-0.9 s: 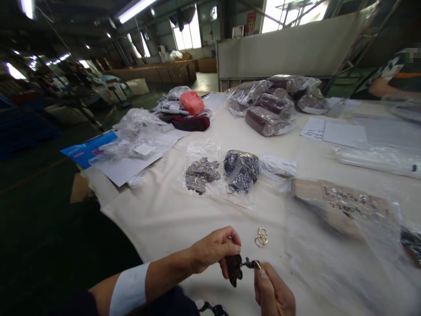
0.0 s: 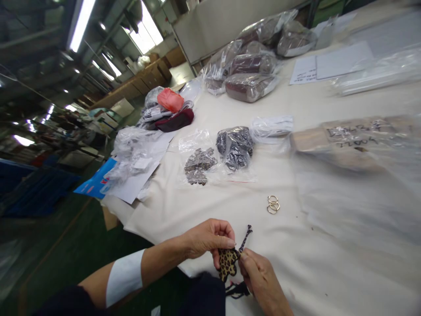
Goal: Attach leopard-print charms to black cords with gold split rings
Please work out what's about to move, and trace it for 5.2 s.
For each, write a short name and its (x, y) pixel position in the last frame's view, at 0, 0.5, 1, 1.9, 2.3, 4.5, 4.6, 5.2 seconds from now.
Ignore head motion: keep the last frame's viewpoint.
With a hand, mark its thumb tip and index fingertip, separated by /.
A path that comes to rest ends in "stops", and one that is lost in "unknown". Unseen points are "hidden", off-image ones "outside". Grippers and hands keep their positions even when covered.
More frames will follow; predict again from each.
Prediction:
left hand: (236, 247)/(232, 244) (242, 251)/(237, 248) (242, 249)/(238, 245) (267, 240)/(263, 243) (264, 210)/(266, 210) (245, 210)/(250, 207) (233, 190)/(237, 188) (227, 175)/(230, 174)
right hand: (243, 252)/(246, 272) (244, 256)/(242, 268) (246, 260)/(245, 274) unknown

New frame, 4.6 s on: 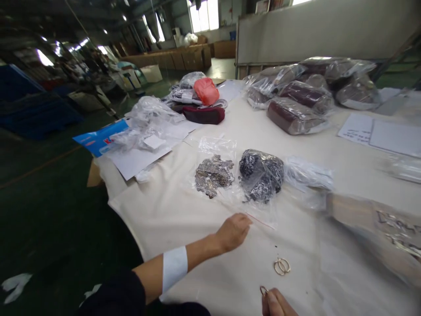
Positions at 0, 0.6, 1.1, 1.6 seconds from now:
gold split ring: hidden hidden (265, 306) outside
black knotted cord: hidden hidden (274, 298) outside
left hand: (248, 228)/(253, 226) (245, 204)/(247, 204) (277, 299)/(263, 282) outside

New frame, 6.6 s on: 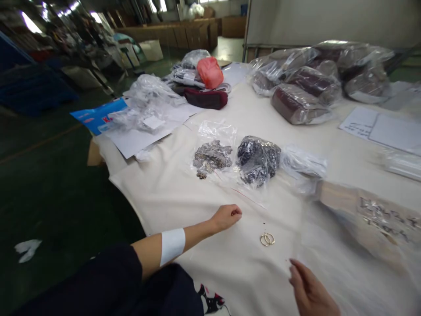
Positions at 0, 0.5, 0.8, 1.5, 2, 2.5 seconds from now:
gold split ring: (264, 241) (262, 234) (265, 248) (303, 306) (295, 296) (294, 297)
left hand: (240, 217)/(242, 217) (261, 237)/(263, 235) (265, 242)/(266, 243) (293, 306)/(293, 309) (295, 301)/(291, 294) (295, 301)/(294, 302)
right hand: (295, 271)/(296, 265) (266, 240)/(268, 241) (266, 246)/(267, 246) (310, 305)/outside (283, 298)/(280, 289) (299, 296)/(286, 291)

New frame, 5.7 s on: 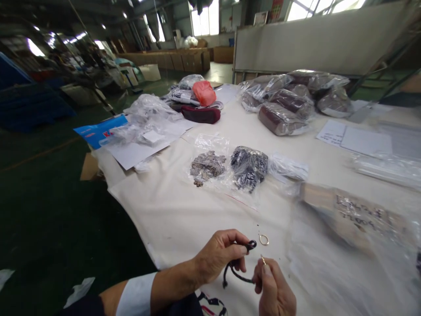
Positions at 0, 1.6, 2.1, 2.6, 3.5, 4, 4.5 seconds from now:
gold split ring: (264, 260) hidden hidden (251, 251) (260, 268) (239, 267) (233, 269)
black knotted cord: (234, 263) hidden hidden (247, 256) (243, 277) (243, 264) (243, 267)
leopard-print charm: (198, 183) hidden hidden (233, 244) (231, 268) (221, 266) (223, 272)
left hand: (250, 251)/(251, 248) (200, 187)/(204, 185) (199, 182)/(200, 184) (235, 226)/(233, 225) (246, 253)/(242, 252) (235, 259)/(234, 255) (236, 266)/(234, 264)

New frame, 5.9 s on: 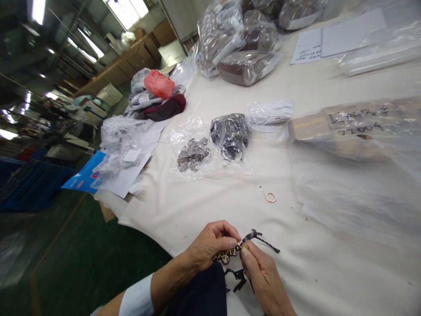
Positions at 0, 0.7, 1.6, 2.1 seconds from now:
black knotted cord: (256, 235) (257, 236) outside outside
leopard-print charm: (226, 255) (227, 240) hidden hidden
left hand: (239, 244)/(237, 239) (235, 250)/(245, 240) (265, 235)/(267, 230) (275, 199)/(279, 205)

